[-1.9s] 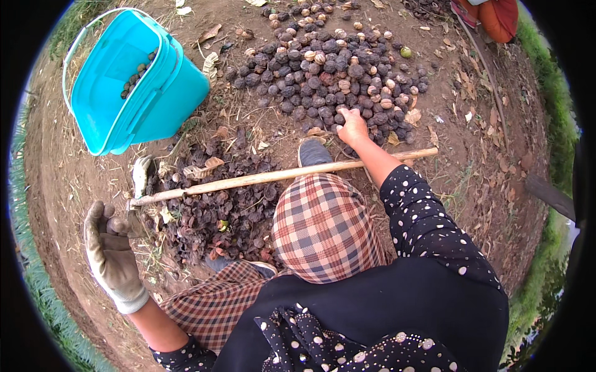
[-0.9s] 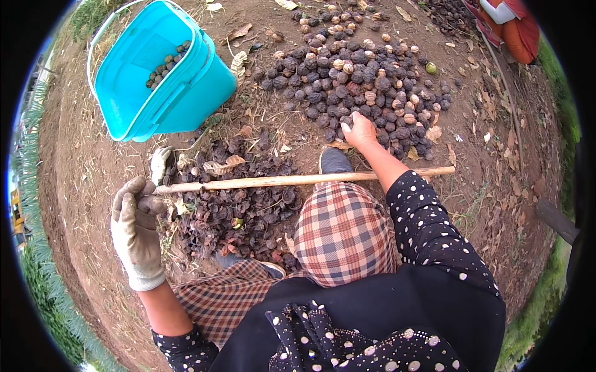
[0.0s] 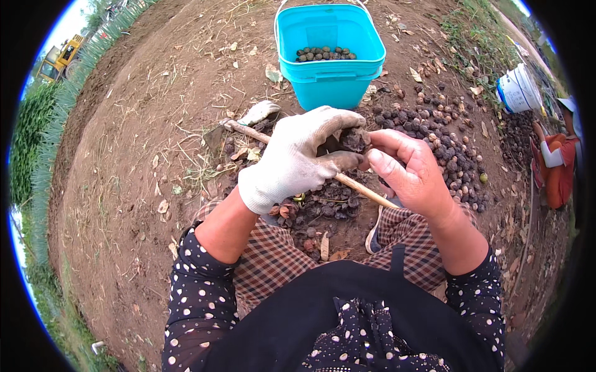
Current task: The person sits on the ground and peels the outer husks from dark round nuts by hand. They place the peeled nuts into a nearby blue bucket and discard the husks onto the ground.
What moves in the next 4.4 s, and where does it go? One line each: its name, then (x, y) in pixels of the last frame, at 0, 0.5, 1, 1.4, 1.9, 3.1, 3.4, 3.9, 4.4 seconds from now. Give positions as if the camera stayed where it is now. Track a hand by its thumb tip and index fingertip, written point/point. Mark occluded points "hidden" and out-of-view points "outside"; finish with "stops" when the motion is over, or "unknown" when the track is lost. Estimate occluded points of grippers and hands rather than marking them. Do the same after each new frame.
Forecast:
dark walnut with cracked husk: (354, 139) (327, 167) (332, 161) (334, 159) (330, 169) (338, 148) (342, 150) (341, 153) (346, 158)
left hand: (355, 162)/(360, 123) (327, 181)/(331, 155) (333, 177)/(338, 149) (332, 173)/(340, 145) (328, 181)/(337, 157) (342, 166)/(341, 127) (335, 166)/(350, 130) (336, 174)/(349, 137) (339, 177)/(353, 143)
right hand: (370, 155)/(361, 145) (342, 171)/(340, 170) (342, 169)/(351, 173) (347, 163)/(354, 166) (346, 171)/(354, 176) (354, 156)/(347, 155) (352, 156)/(347, 152) (354, 162)/(349, 160) (356, 164)/(349, 163)

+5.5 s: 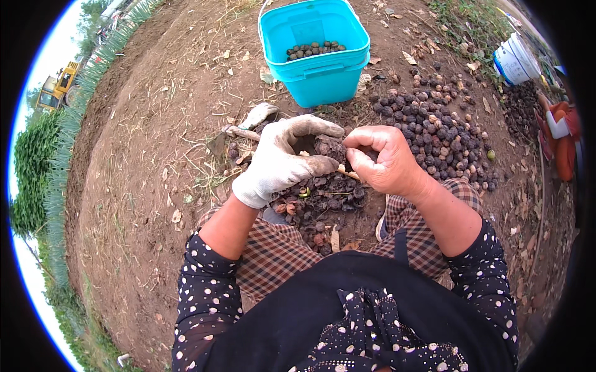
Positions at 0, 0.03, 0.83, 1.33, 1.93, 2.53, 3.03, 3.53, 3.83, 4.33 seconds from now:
dark walnut with cracked husk: (330, 148) (330, 148) (328, 146) (327, 133) (322, 135) (331, 141) (329, 138) (325, 130) (331, 130) (334, 137)
dark unpeeled walnut: hidden hidden hidden (374, 144) (385, 129) (376, 137) (376, 139) (376, 141) (376, 142) hidden
left hand: (334, 166)/(337, 128) (333, 166)/(336, 129) (321, 164)/(339, 116) (343, 151)/(338, 101) (334, 153)/(331, 101) (339, 161)/(343, 112) (341, 160)/(336, 119) (332, 147)/(329, 110) (338, 147)/(334, 109) (329, 153)/(336, 120)
right hand: (346, 154)/(343, 152) (346, 153)/(343, 152) (354, 137)/(357, 133) (344, 143)/(347, 130) (362, 128)/(364, 128) (358, 129)/(358, 125) (341, 145)/(340, 143) (342, 138)/(343, 138) (344, 136)/(347, 136) (349, 139)/(346, 136)

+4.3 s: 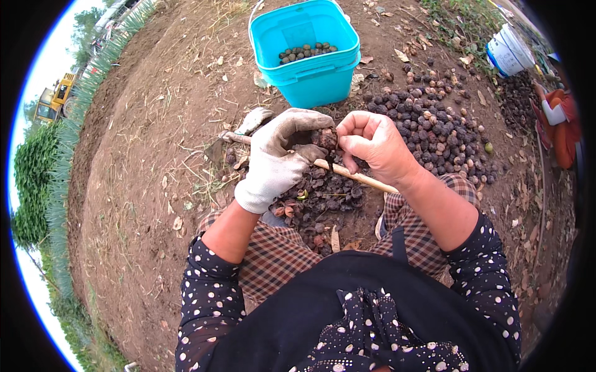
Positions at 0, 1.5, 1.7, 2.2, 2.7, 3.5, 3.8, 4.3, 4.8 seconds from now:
dark walnut with cracked husk: (325, 139) (322, 143) (322, 145) (322, 143) (324, 133) (332, 130) (331, 125) (340, 125) (337, 134)
dark unpeeled walnut: hidden (360, 168) (365, 168) (365, 169) hidden hidden (373, 149) (374, 142) (386, 127)
left hand: (321, 154)/(326, 122) (330, 164)/(326, 123) (327, 168)/(327, 125) (329, 166)/(327, 127) (321, 137)/(326, 115) (325, 127)/(331, 115) (307, 106)/(337, 121) (323, 110)/(346, 119) (336, 115)/(340, 136)
right hand: (340, 140)/(337, 137) (332, 145)/(330, 153) (342, 148)/(333, 146) (340, 145)/(335, 150) (338, 149)/(336, 151) (349, 145)/(342, 144) (355, 153)/(351, 146) (348, 143)/(355, 143) (367, 127)/(370, 125)

